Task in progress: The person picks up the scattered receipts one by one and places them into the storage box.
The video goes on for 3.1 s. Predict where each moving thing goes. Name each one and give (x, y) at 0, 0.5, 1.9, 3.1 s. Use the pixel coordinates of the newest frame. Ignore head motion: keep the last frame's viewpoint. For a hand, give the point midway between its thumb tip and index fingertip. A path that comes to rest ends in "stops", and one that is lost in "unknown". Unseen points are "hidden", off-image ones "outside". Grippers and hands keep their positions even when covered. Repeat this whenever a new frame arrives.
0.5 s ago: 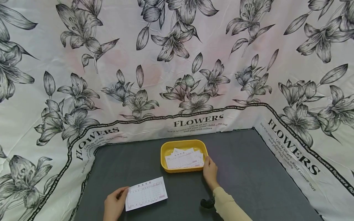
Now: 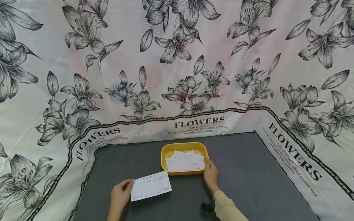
white paper receipt: (151, 186) (157, 176) (177, 158) (183, 162)
left hand: (137, 179) (144, 170) (164, 153) (171, 156)

